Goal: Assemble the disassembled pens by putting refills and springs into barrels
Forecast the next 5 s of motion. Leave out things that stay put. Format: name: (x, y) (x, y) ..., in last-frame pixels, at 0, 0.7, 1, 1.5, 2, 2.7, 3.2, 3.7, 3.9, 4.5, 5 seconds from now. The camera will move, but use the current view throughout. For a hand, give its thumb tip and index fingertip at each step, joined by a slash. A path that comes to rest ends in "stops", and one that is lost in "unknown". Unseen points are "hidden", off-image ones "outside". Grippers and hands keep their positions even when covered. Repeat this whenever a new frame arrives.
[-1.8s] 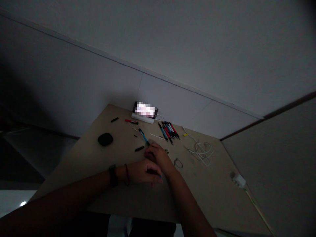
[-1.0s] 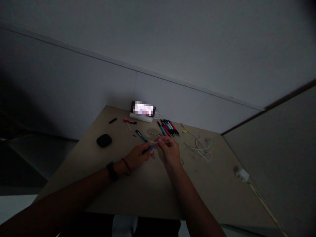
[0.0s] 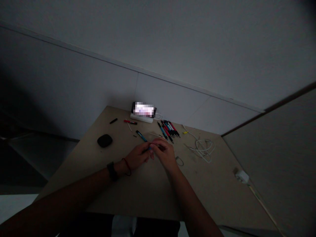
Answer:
blue pen barrel: (147, 149) (147, 150) (147, 150) (146, 150) (146, 150) (149, 150) (149, 149) (149, 150) (149, 150) (147, 146) (143, 142)
left hand: (155, 150)/(155, 152) (154, 150)/(158, 148) (154, 150)/(158, 148) (154, 150)/(155, 153) (154, 150)/(153, 155) (154, 150)/(156, 153) (154, 151)/(157, 151) (155, 151)/(157, 153) (155, 151)/(156, 153) (152, 147)/(154, 148) (149, 142)/(151, 142)
right hand: (151, 145)/(150, 147) (151, 147)/(154, 148) (151, 147)/(154, 148) (151, 146)/(155, 149) (150, 146)/(154, 148) (157, 141)/(153, 145) (155, 144)/(156, 139) (161, 144)/(157, 142) (161, 144)/(157, 143) (159, 140)/(157, 141) (158, 141)/(161, 140)

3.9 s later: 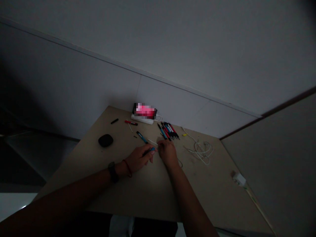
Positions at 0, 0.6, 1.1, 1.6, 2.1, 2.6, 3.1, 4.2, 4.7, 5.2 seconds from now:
blue pen barrel: (150, 151) (147, 147) (143, 143) (143, 145) (148, 152) stops
white pen refill: (154, 142) (153, 138) (156, 142) (158, 143) (166, 144) (164, 146) (163, 146) (159, 147) (158, 148) (160, 145)
left hand: (155, 152)/(156, 155) (153, 148)/(154, 149) (150, 143)/(151, 143) (150, 146)/(149, 152) (155, 154)/(155, 158) (154, 154)/(153, 160) (155, 154)/(152, 160) (155, 153)/(155, 158) (154, 153)/(155, 158) (154, 153)/(152, 158)
right hand: (161, 146)/(157, 144) (159, 141)/(158, 142) (159, 143)/(162, 141) (161, 143)/(165, 141) (175, 137)/(173, 138) (173, 138)/(171, 138) (172, 139)/(169, 138) (161, 143)/(159, 143) (158, 145)/(159, 148) (152, 148)/(155, 152)

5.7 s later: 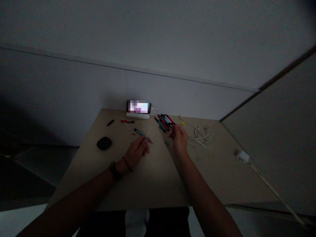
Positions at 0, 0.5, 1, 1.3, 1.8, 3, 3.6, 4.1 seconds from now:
blue pen barrel: (144, 141) (142, 139) (128, 133) (124, 131) (138, 137) (142, 142) (144, 143) (145, 143)
white pen refill: (150, 131) (146, 130) (122, 117) (116, 114) (141, 124) (150, 135) (153, 136) hidden
black pen grip section: hidden hidden (139, 145) (139, 145) (143, 146) (163, 130) (164, 129) (156, 136)
left hand: (148, 140)/(151, 143) (146, 137)/(149, 141) (126, 124)/(130, 127) (120, 120)/(125, 123) (141, 132)/(144, 136) (147, 141)/(145, 148) (148, 143)/(146, 149) (151, 144)/(150, 147)
right hand: (177, 124)/(170, 128) (162, 143)/(166, 137) (147, 146)/(148, 146) (139, 153)/(137, 150) (144, 148)/(140, 149) (167, 129)/(168, 125) (167, 128)/(169, 125) (156, 137)/(157, 130)

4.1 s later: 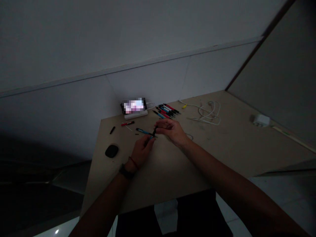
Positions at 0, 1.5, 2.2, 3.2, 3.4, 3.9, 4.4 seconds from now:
blue pen barrel: (149, 140) (149, 140) (152, 148) stops
right hand: (156, 132)/(156, 124) (154, 133)/(151, 128) (155, 130)/(152, 130) (156, 131)/(153, 128) (156, 132)/(152, 130) (157, 127)/(154, 129) (157, 126)/(156, 128)

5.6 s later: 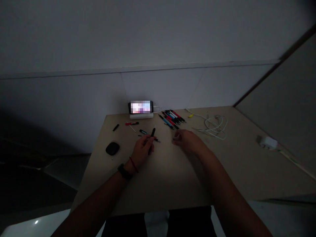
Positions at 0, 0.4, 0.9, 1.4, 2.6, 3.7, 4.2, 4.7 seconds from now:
blue pen barrel: (149, 141) (151, 143) (153, 145) (153, 146) (151, 144) (156, 146) (157, 144) (156, 141)
black pen grip section: (153, 132) (158, 136) (161, 139) (161, 140) (159, 137) (163, 139) (164, 139) (167, 135)
left hand: (154, 137)/(156, 139) (158, 142)/(159, 144) (160, 145)/(160, 150) (160, 146)/(159, 152) (157, 142)/(157, 149) (162, 147)/(158, 141) (157, 141)/(161, 152) (159, 142)/(158, 144)
right hand: (174, 143)/(174, 139) (171, 135)/(171, 136) (166, 135)/(166, 135) (164, 137)/(167, 138) (165, 129)/(166, 138) (160, 134)/(169, 143) (162, 132)/(169, 141) (167, 128)/(172, 138)

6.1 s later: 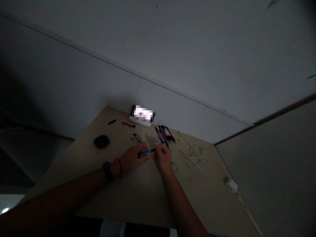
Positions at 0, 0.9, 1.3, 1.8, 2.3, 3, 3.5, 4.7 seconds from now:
blue pen barrel: (145, 153) (145, 154) (145, 153) (141, 150) (142, 150) (140, 148) (142, 150) (141, 146)
white pen refill: hidden hidden (152, 151) (156, 148) (157, 148) (154, 142) (157, 146) (164, 146)
black pen grip section: (154, 150) (154, 151) (157, 148) (169, 147) (170, 147) (164, 152) (157, 159) (163, 155)
left hand: (150, 157)/(148, 153) (150, 154)/(147, 158) (148, 151)/(148, 158) (147, 151)/(146, 151) (146, 152)/(146, 152) (146, 149)/(145, 149) (147, 151)/(147, 151) (139, 147)/(145, 148)
right hand: (156, 144)/(157, 154) (155, 144)/(157, 154) (161, 142)/(161, 152) (174, 140)/(172, 150) (173, 139)/(171, 148) (165, 141)/(165, 151) (155, 144)/(155, 157) (162, 141)/(164, 153)

